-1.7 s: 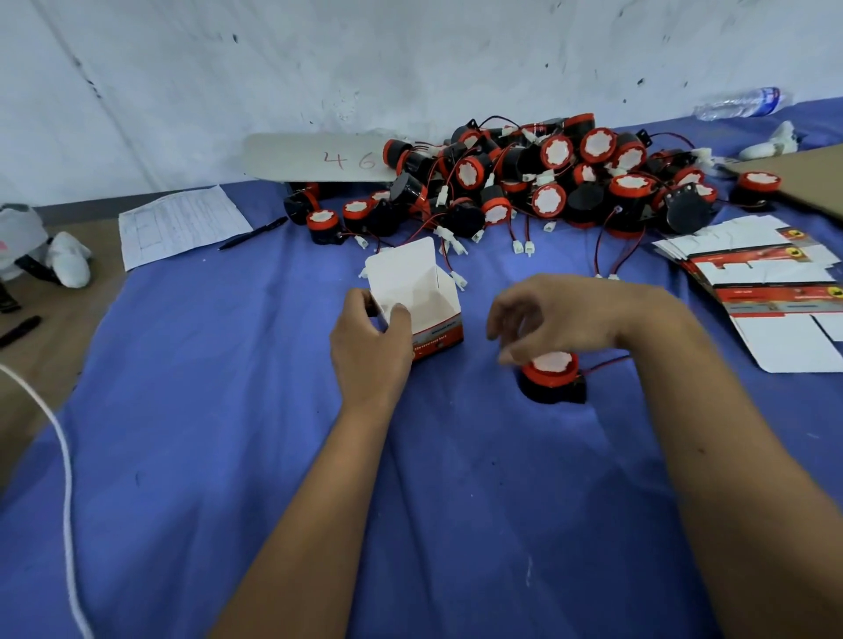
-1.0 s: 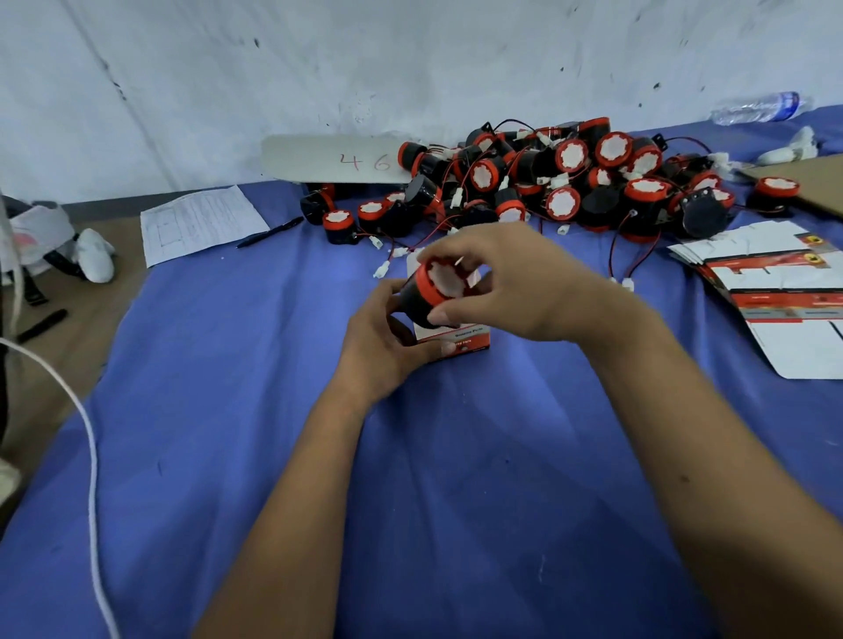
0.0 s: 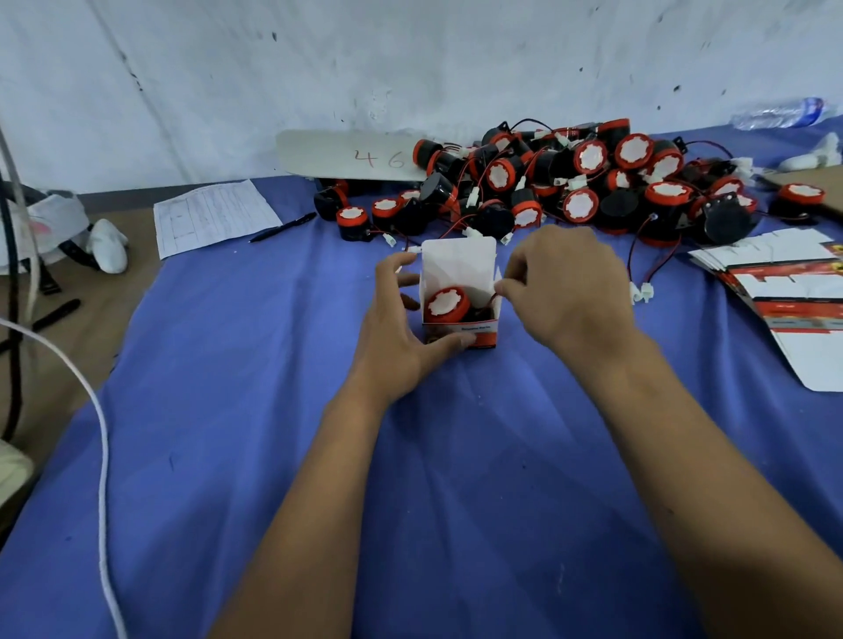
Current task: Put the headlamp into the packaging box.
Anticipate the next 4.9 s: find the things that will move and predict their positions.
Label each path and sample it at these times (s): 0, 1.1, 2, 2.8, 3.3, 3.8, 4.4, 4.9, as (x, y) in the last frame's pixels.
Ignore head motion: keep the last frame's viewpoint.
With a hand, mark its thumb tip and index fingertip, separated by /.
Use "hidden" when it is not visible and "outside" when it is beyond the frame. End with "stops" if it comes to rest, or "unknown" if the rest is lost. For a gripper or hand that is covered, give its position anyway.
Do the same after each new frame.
red and black headlamp: (448, 306) hidden hidden hidden hidden (496, 313) hidden hidden
red and white packaging box: (461, 310) (453, 296) (479, 316) (462, 300) (465, 308) (499, 322) (491, 315) (490, 320)
left hand: (472, 328)/(420, 257) (459, 316)/(452, 310) (476, 316)/(468, 307) (465, 319)/(468, 317) (473, 319)/(468, 313) (487, 327)/(486, 313) (487, 334)/(484, 317) (490, 334)/(472, 314)
right hand: (500, 276)/(514, 278) (471, 281)/(475, 292) (481, 288)/(487, 289) (489, 281)/(476, 291) (472, 282)/(456, 284) (491, 293)/(485, 312) (473, 286)/(477, 310) (488, 298)/(474, 307)

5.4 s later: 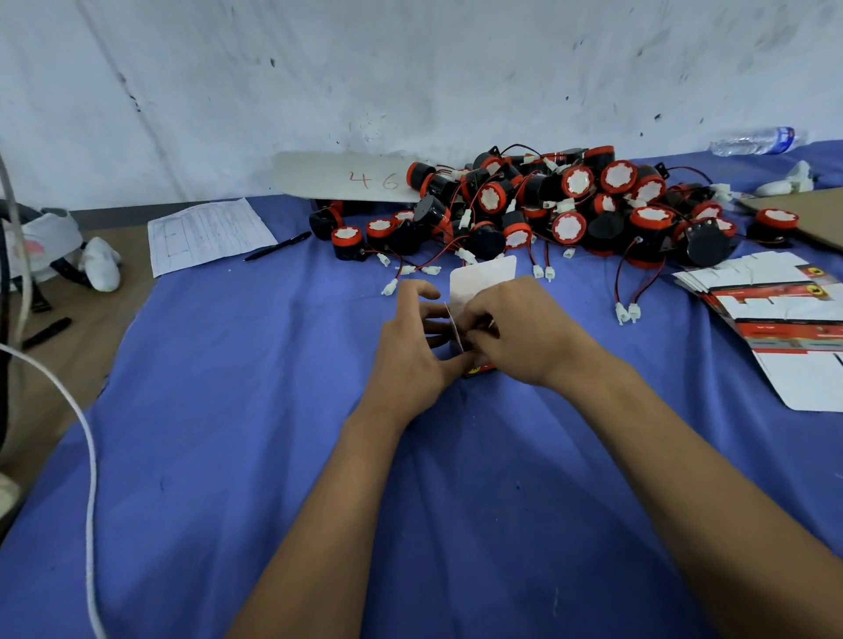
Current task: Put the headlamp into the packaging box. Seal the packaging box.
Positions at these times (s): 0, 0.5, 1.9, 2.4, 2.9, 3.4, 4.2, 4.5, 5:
red and white packaging box: (474, 327) (471, 328) (475, 357) (479, 355) (479, 356) (480, 351) (478, 352) (475, 350) (468, 348)
left hand: (489, 355)/(439, 297) (485, 354)/(435, 309) (437, 344)/(465, 335) (475, 355)/(473, 330) (478, 357)/(473, 337) (476, 383)/(461, 323) (482, 374)/(469, 327) (484, 376)/(470, 331) (471, 354)/(451, 326)
right hand: (481, 328)/(466, 343) (487, 330)/(463, 338) (487, 355)/(474, 335) (483, 351)/(477, 325) (486, 350)/(477, 332) (476, 361)/(472, 333) (479, 350)/(469, 325) (479, 350)/(460, 325) (489, 352)/(453, 328)

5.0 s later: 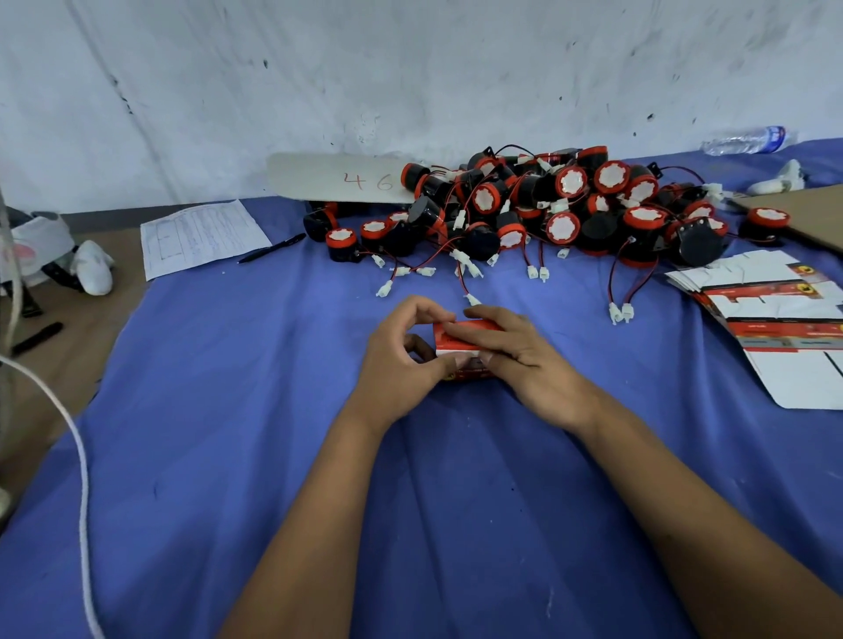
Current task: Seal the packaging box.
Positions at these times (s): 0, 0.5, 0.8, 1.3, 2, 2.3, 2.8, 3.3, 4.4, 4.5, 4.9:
red and white packaging box: (462, 349) (467, 348) (468, 346) (457, 353) (459, 354) (467, 355) (459, 352) (469, 353) (472, 350) (475, 347) (493, 366)
left hand: (465, 355)/(446, 328) (453, 351)/(451, 335) (465, 361)/(448, 320) (447, 310)/(454, 306) (421, 297)/(434, 319) (445, 313)/(468, 311) (426, 308)/(464, 320) (467, 325)/(467, 326) (469, 324)/(474, 313) (464, 318)/(472, 313) (476, 321)/(486, 333)
right hand: (484, 353)/(448, 329) (485, 348)/(469, 331) (480, 336)/(459, 312) (476, 309)/(463, 297) (456, 339)/(447, 311) (457, 349)/(449, 307) (474, 319)/(453, 320) (484, 318)/(468, 321) (487, 318)/(481, 315) (492, 311)/(482, 314) (507, 320)/(512, 352)

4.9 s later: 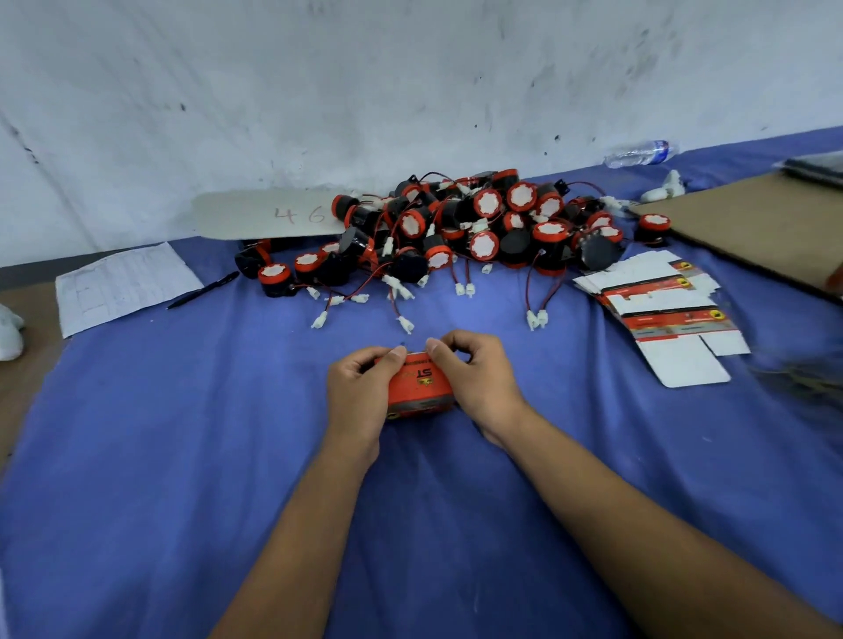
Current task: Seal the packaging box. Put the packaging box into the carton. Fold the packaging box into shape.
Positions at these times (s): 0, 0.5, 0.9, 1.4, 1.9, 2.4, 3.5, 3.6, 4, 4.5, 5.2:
red and white packaging box: (420, 385) outside hidden hidden hidden hidden hidden hidden hidden hidden hidden
red and white packaging box: (677, 331) (677, 331) (677, 331) (668, 339) (670, 335) (648, 293) (379, 332) (379, 331) (362, 336) (370, 344) (373, 355)
left hand: (401, 345)/(409, 355) outside outside (613, 334)/(608, 330) (625, 316)/(625, 321) (622, 280)/(616, 290) (412, 367)/(333, 292) (410, 363)/(345, 298) (388, 343)/(339, 320) (397, 352)/(343, 321) (360, 350)/(353, 328)
right hand: (429, 340)/(436, 369) outside unknown

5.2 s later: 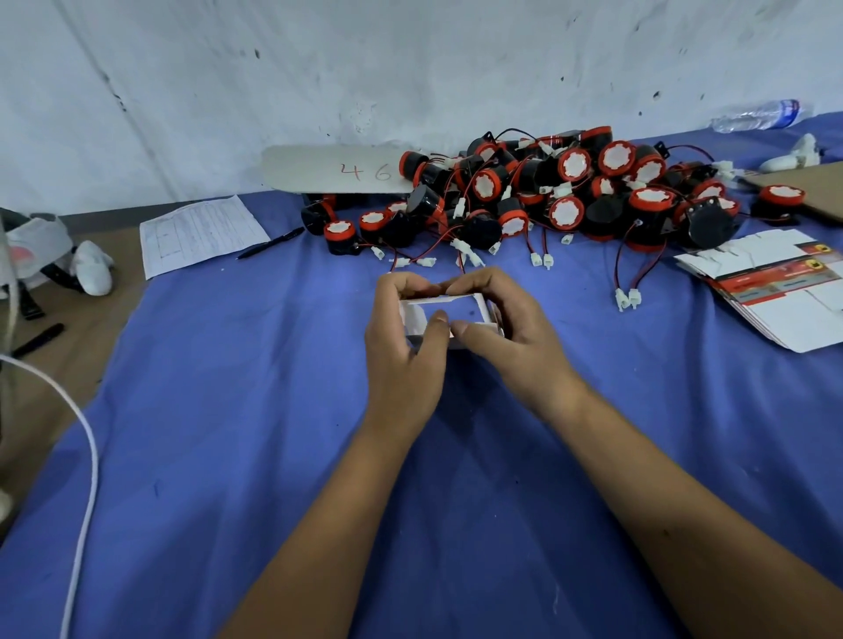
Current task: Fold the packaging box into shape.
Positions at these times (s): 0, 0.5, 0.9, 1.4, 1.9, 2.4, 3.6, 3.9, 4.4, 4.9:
red and white packaging box: (449, 319) (439, 318) (456, 320) (456, 318) (459, 317) (477, 312) (443, 308) (444, 314) (447, 312) (456, 313)
left hand: (436, 312)/(430, 288) (423, 295)/(425, 299) (439, 296)/(436, 296) (433, 300)/(437, 301) (421, 292)/(438, 295) (437, 320)/(469, 290) (403, 290)/(410, 282) (405, 293)/(418, 283) (413, 281)/(421, 283) (433, 284)/(401, 274)
right hand: (458, 323)/(452, 298) (447, 309)/(440, 293) (500, 305)/(471, 264) (476, 310)/(468, 283) (442, 333)/(467, 279) (465, 324)/(507, 247) (475, 294)/(462, 272) (469, 301)/(456, 281) (475, 302)/(463, 279) (478, 301)/(479, 261)

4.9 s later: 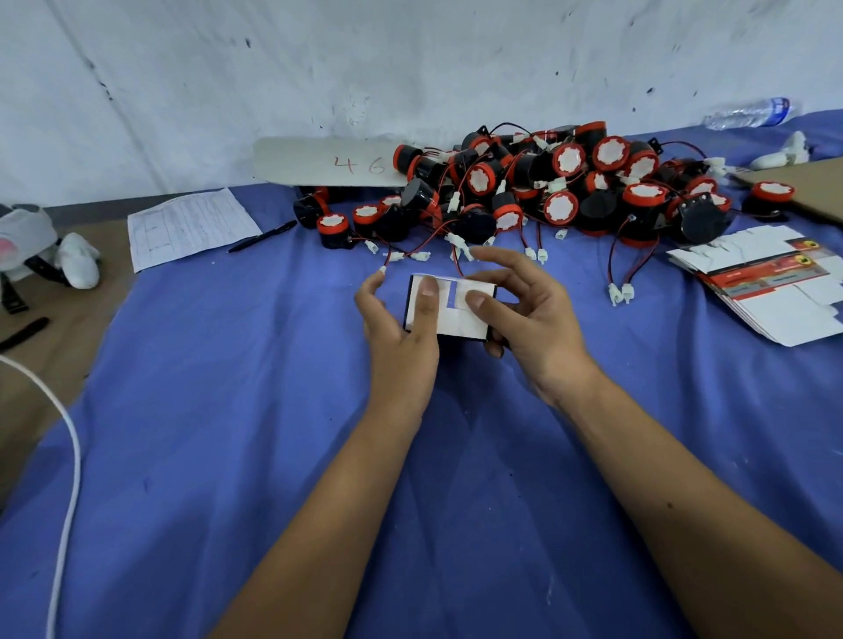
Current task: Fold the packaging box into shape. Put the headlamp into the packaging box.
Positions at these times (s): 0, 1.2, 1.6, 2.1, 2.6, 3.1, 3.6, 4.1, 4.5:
red and white packaging box: (450, 307) (454, 302) (459, 310) (447, 309) (456, 290) (459, 309) stops
red and black headlamp: (476, 224) (476, 224) (476, 224) (476, 224) (476, 224) (476, 224) (466, 223) (515, 234) (538, 274)
left hand: (427, 278)/(395, 267) (461, 349)/(429, 249) (481, 350)/(447, 262) (476, 347)/(430, 260) (443, 311)/(432, 273) (409, 264)/(419, 270) (414, 182)/(443, 206) (374, 228)/(414, 243) (449, 289)/(419, 256)
right hand: (473, 295)/(474, 255) (453, 295)/(453, 286) (460, 299)/(463, 311) (461, 317)/(458, 294) (447, 341)/(446, 345) (530, 260)/(504, 263) (454, 247)/(451, 209) (495, 234)/(507, 249) (529, 256)/(561, 248)

